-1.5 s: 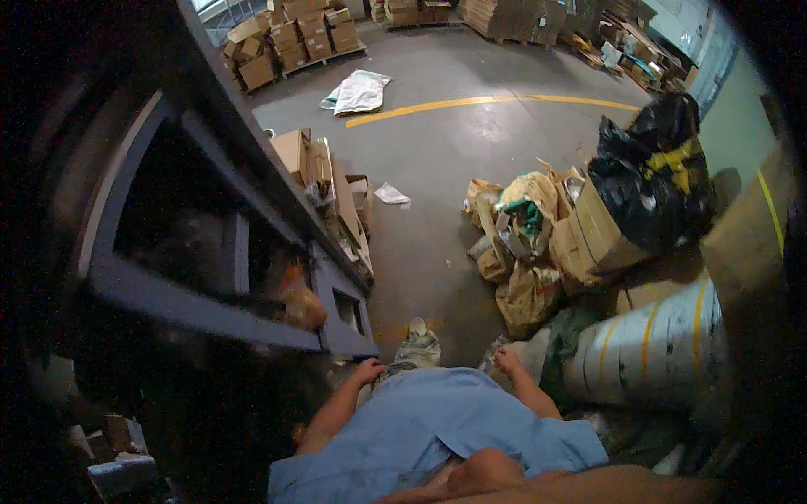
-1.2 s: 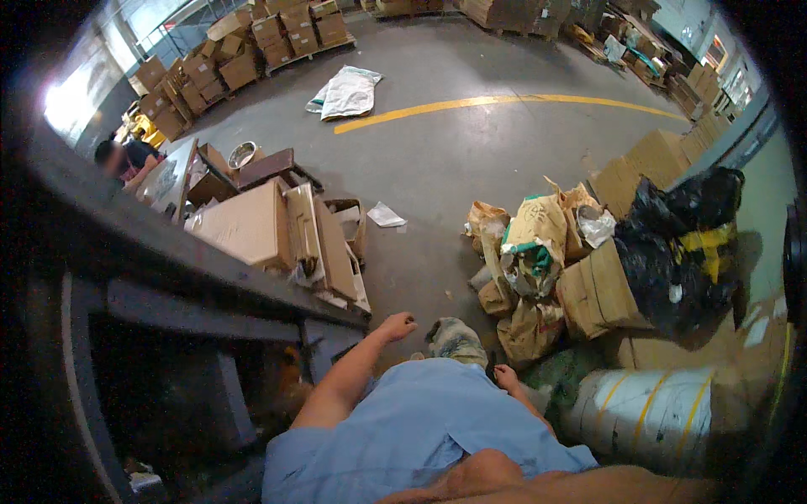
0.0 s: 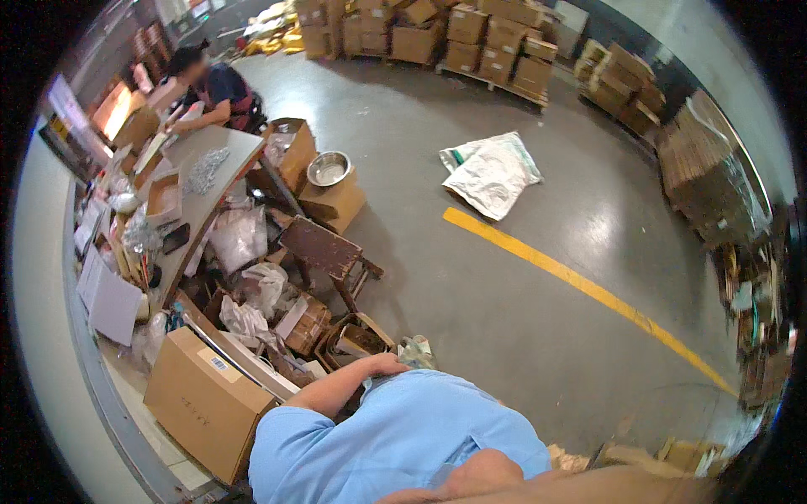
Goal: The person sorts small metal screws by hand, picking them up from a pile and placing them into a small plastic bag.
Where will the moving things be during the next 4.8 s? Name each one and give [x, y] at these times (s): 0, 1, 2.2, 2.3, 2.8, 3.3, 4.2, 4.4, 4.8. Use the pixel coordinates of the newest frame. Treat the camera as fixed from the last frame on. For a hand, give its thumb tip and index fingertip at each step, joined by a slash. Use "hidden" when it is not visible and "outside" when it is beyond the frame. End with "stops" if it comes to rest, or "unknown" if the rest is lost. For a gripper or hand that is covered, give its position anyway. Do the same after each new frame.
small clear plastic bag: hidden hidden hidden hidden hidden hidden [199, 191] [215, 205] [237, 216]
left hand: [411, 370]/[400, 371] [356, 222]/[352, 226] [226, 187]/[207, 190] [225, 187]/[207, 190] [222, 167]/[202, 169] [177, 207]/[173, 211] [202, 182]/[201, 184] [216, 200]/[216, 201] [235, 211]/[237, 213]
right hand: [485, 400]/[488, 399] [412, 182]/[417, 186] [253, 152]/[249, 146] [251, 156]/[246, 150] [255, 154]/[251, 148] [257, 151]/[254, 145] [231, 176]/[223, 170] [225, 184]/[215, 177] [232, 165]/[230, 162]

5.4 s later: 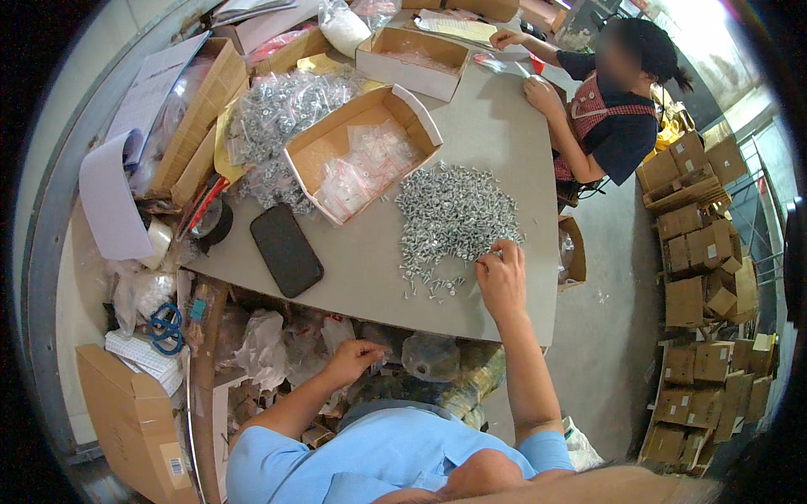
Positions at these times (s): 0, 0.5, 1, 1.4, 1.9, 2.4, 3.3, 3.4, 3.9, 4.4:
small clear plastic bag: [377, 360] [394, 373] hidden hidden hidden hidden hidden hidden hidden hidden
small bunch of metal screws: [443, 286] [443, 286] [443, 286] [444, 285] [440, 287] [440, 286] [442, 294] [439, 289] [435, 333] hidden
left hand: [384, 359]/[381, 355] [406, 385]/[399, 375] [428, 386]/[427, 368] [423, 389]/[420, 371] [436, 385]/[433, 370] stops
right hand: [482, 265]/[483, 260] [485, 268]/[487, 262] [533, 286]/[530, 274] [460, 295]/[457, 273] [462, 317]/[463, 307] [449, 282]/[451, 275] [438, 306]/[443, 296] [433, 296]/[440, 284] [432, 327]/[434, 319] [432, 284]/[435, 270]

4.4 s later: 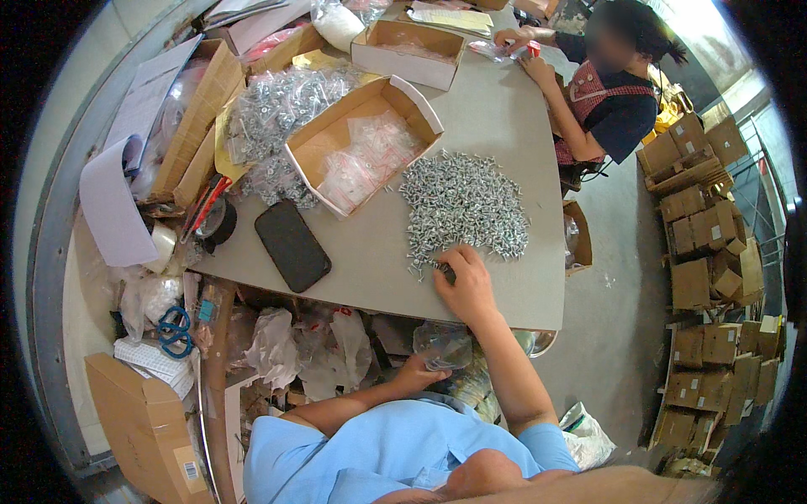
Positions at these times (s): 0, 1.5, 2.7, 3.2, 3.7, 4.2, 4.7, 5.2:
small clear plastic bag: hidden hidden hidden [412, 355] [444, 348] [402, 273] hidden hidden
small clear plastic bag: hidden hidden hidden hidden hidden hidden [360, 162] [381, 202]
left hand: [446, 374]/[447, 364] [450, 375]/[450, 356] [443, 363]/[433, 357] [416, 386]/[432, 340] [445, 335]/[444, 332] [389, 253]/[383, 251] [356, 163]/[352, 155] [371, 202]/[378, 195]
right hand: [439, 272]/[442, 258] [439, 294]/[440, 276] [451, 328]/[450, 320] [425, 366]/[421, 357] [457, 342]/[459, 334] [465, 323]/[468, 322] [464, 311]/[469, 308] [436, 286]/[422, 257]

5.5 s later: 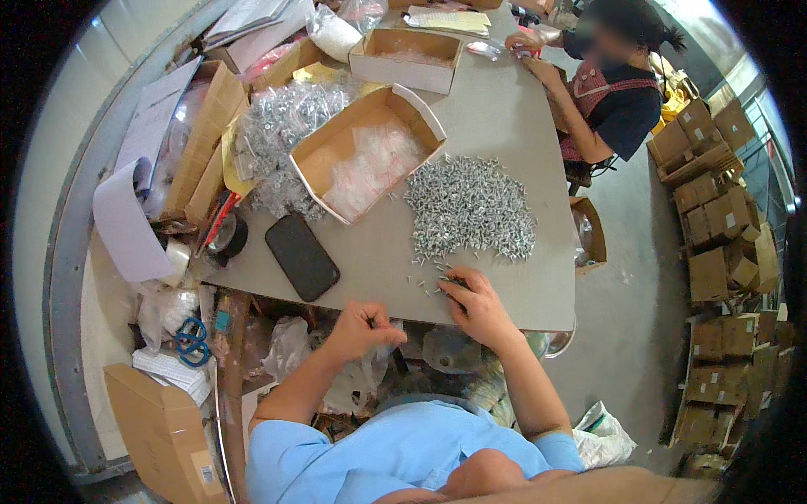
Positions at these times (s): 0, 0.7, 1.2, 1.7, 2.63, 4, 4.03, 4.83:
left hand: [400, 333]/[395, 332] [450, 385]/[447, 372] [462, 383]/[454, 361] [466, 381]/[456, 360] stops
right hand: [455, 303]/[442, 282] [469, 302]/[469, 280] [469, 298]/[468, 284] [473, 297]/[475, 288] [482, 301]/[484, 295] [450, 283]/[450, 271] [452, 288]/[452, 277] [427, 295]/[424, 285]

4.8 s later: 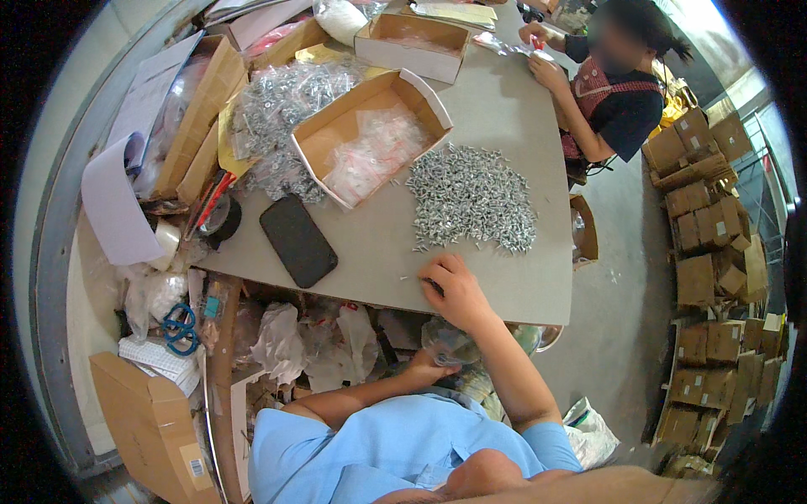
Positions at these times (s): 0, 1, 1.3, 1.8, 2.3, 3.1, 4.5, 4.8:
small clear plastic bag: hidden hidden hidden hidden [406, 360] [448, 346] hidden hidden
small clear plastic bag: hidden hidden hidden hidden hidden hidden [361, 155] [428, 225]
left hand: [459, 368]/[451, 355] [459, 366]/[451, 355] [460, 366]/[452, 354] [456, 354]/[444, 349] [405, 384]/[410, 362] [445, 333]/[445, 328] [350, 150]/[343, 148] [406, 224]/[397, 225]
right hand: [427, 285]/[425, 274] [417, 258]/[415, 246] [436, 300]/[436, 293] [453, 321]/[454, 315] [420, 370]/[415, 360] [457, 344]/[463, 333] [444, 304]/[467, 258] [459, 303]/[478, 270]

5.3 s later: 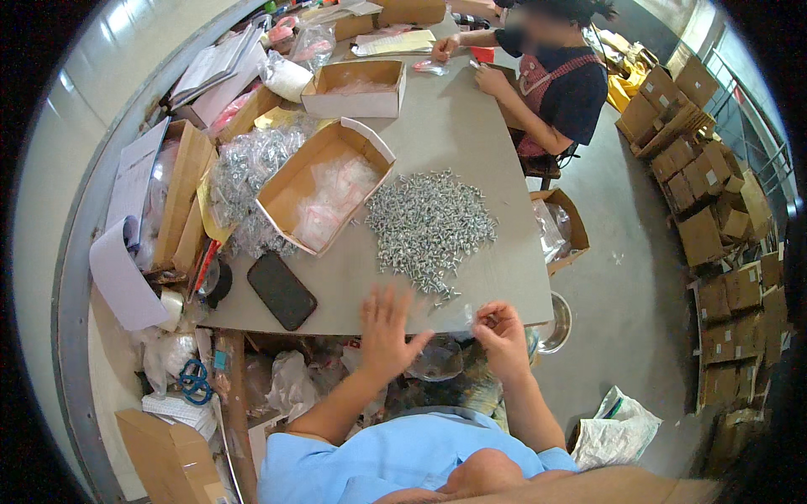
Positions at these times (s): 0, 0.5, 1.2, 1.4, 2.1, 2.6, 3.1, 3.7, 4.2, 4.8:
small clear plastic bag: [464, 320] [482, 287] [450, 339] [448, 355] [422, 355] [385, 378] hidden hidden hidden hidden
left hand: [426, 333]/[409, 300] [444, 294]/[430, 251] [457, 341]/[453, 314] [448, 349]/[447, 343] [416, 343]/[425, 334] [391, 368]/[391, 367] [433, 401]/[433, 390] [454, 380]/[442, 376] stops
right hand: [474, 325]/[484, 312] [496, 291]/[504, 279] [471, 334]/[473, 323] [459, 348]/[462, 332] [456, 310]/[460, 288] [442, 308]/[445, 295] [449, 310]/[452, 299] [459, 318]/[460, 310] [439, 302]/[435, 287] [433, 308]/[429, 291]

